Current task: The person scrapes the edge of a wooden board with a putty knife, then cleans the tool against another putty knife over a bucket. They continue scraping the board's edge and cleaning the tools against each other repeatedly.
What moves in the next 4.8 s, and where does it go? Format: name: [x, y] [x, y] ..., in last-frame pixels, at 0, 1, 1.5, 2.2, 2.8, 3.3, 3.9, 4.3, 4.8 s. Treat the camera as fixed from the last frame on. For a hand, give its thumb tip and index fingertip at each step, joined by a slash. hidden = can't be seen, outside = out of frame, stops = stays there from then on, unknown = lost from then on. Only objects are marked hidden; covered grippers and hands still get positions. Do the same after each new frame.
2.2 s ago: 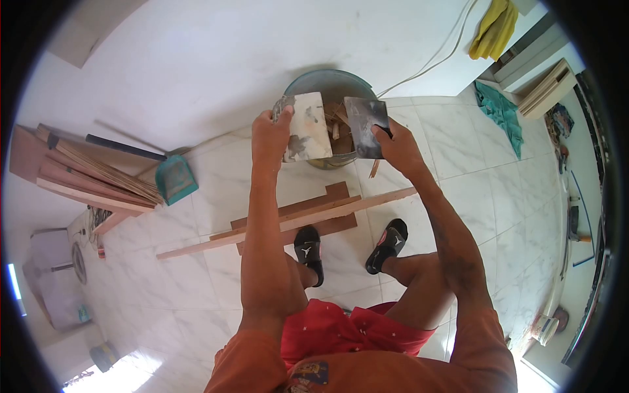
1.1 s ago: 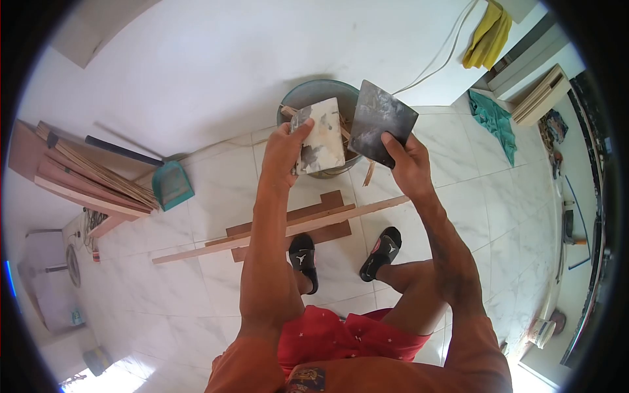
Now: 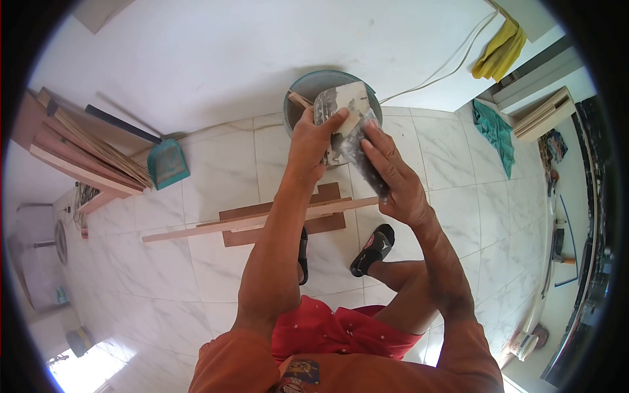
putty knife caked with cream filler: [342, 110] [342, 121] [348, 128] [354, 128] [368, 120] [367, 124] [370, 122] [375, 126] [369, 125]
dark metal putty knife: [364, 157] [381, 165] [394, 148] [394, 134] [398, 147] [398, 145] [394, 156] [400, 150] [393, 157]
left hand: [343, 108]/[340, 106] [344, 108]/[343, 104] [347, 116]/[348, 116] [354, 119]/[355, 121] [369, 121]/[366, 122] [369, 121]/[366, 127] [372, 123]/[366, 128] [375, 125]/[372, 132] [370, 125]/[366, 131]
right hand: [381, 178]/[361, 141] [392, 170]/[375, 127] [391, 167]/[383, 134] [389, 163]/[387, 159] [398, 145]/[394, 153] [399, 140]/[391, 150] [397, 144]/[393, 163] [399, 140]/[394, 153] [393, 150]/[397, 164]

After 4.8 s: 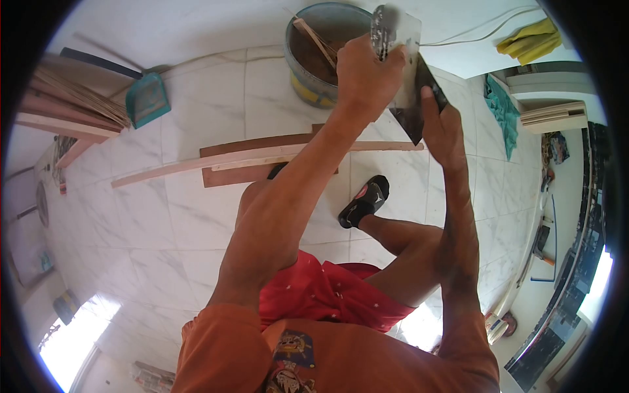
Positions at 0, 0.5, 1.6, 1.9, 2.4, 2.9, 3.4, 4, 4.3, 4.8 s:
putty knife caked with cream filler: [401, 53] [402, 55] [380, 55] [369, 46] [385, 56] [378, 56] [383, 55] [391, 68] [383, 53] [382, 37]
dark metal putty knife: [420, 98] [425, 98] [421, 100] [423, 91] [435, 93] [449, 96] [441, 108] [431, 123] [455, 94] [422, 48]
left hand: [403, 53]/[395, 60] [403, 53]/[396, 60] [380, 38]/[376, 44] [369, 33]/[362, 36] [383, 36]/[377, 38] [377, 38]/[374, 41] [387, 26]/[381, 27] [393, 48]/[389, 50] [379, 34]/[373, 32] [379, 6]/[368, 25]
right hand: [423, 89]/[422, 108] [425, 91]/[420, 92] [425, 111]/[413, 65] [422, 107]/[419, 80] [423, 118]/[419, 67] [448, 117]/[447, 98] [427, 117]/[424, 90] [424, 140]/[417, 85] [461, 109]/[457, 86] [440, 64]/[415, 30]

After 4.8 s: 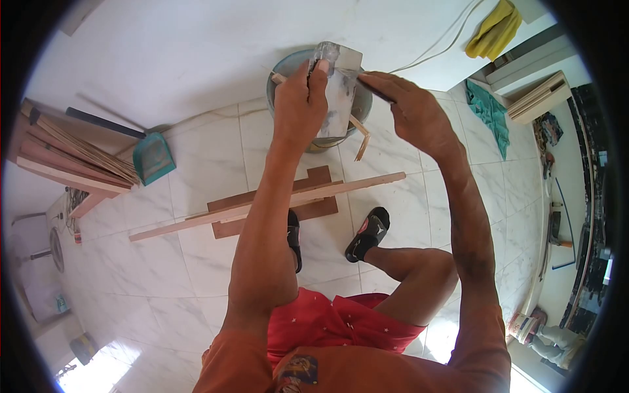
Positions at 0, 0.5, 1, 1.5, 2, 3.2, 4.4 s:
putty knife caked with cream filler: [336, 90] [312, 77] [334, 88] [320, 87] [354, 105] [313, 101] [303, 91]
dark metal putty knife: [374, 89] [374, 93] [374, 96] [400, 115] [383, 86] [344, 100] [375, 122]
left hand: [326, 64]/[323, 81] [293, 55]/[299, 68] [323, 69]/[326, 71] [314, 61]/[314, 67] [349, 79]/[354, 90] [304, 78]/[305, 86] [292, 74]/[295, 79]
right hand: [395, 99]/[364, 75] [390, 138]/[374, 123] [396, 128]/[371, 86] [406, 118]/[404, 104] [386, 56]/[377, 76] [368, 120]/[353, 100] [379, 113]/[382, 113]

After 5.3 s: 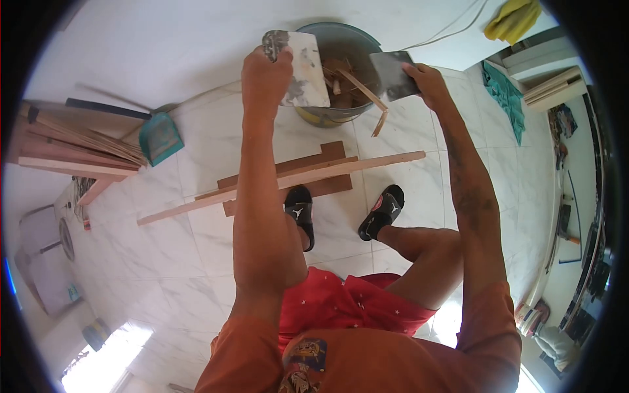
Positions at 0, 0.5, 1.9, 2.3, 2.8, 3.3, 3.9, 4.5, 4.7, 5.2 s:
putty knife caked with cream filler: [300, 69] [298, 68] [234, 255] [273, 247] [278, 249] [281, 244] [278, 238] stops
dark metal putty knife: [395, 75] [434, 92] [368, 218] [327, 192] [303, 191] [307, 189] [317, 187] [320, 191] stops
left hand: [286, 50]/[282, 61] [287, 50]/[281, 61] [230, 248]/[219, 234] [269, 250]/[268, 234] [273, 253]/[277, 237] [274, 252]/[277, 237] [269, 244]/[269, 239] [270, 244]/[272, 234] stops
right hand: [406, 60]/[402, 70] [436, 82]/[443, 85] [378, 224]/[378, 208] [328, 198]/[339, 175] [298, 192]/[308, 167] [304, 189]/[312, 159] [317, 187]/[319, 172] [321, 191]/[322, 176] stops

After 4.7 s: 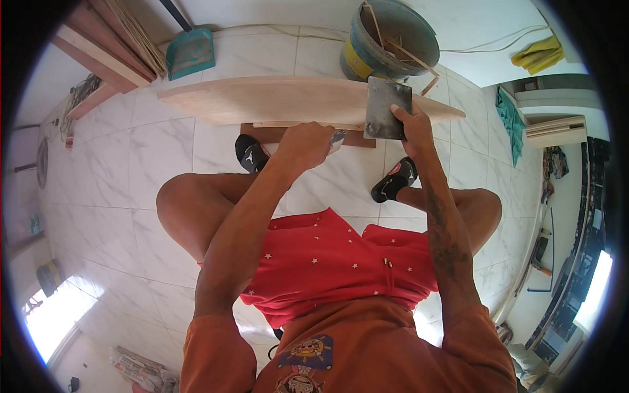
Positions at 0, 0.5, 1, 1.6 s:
dark metal putty knife: [387, 108] [385, 112] [377, 118] [427, 107]
right hand: [393, 106]/[390, 99] [391, 109]/[389, 102] [383, 116]/[379, 108] [433, 105]/[431, 98]

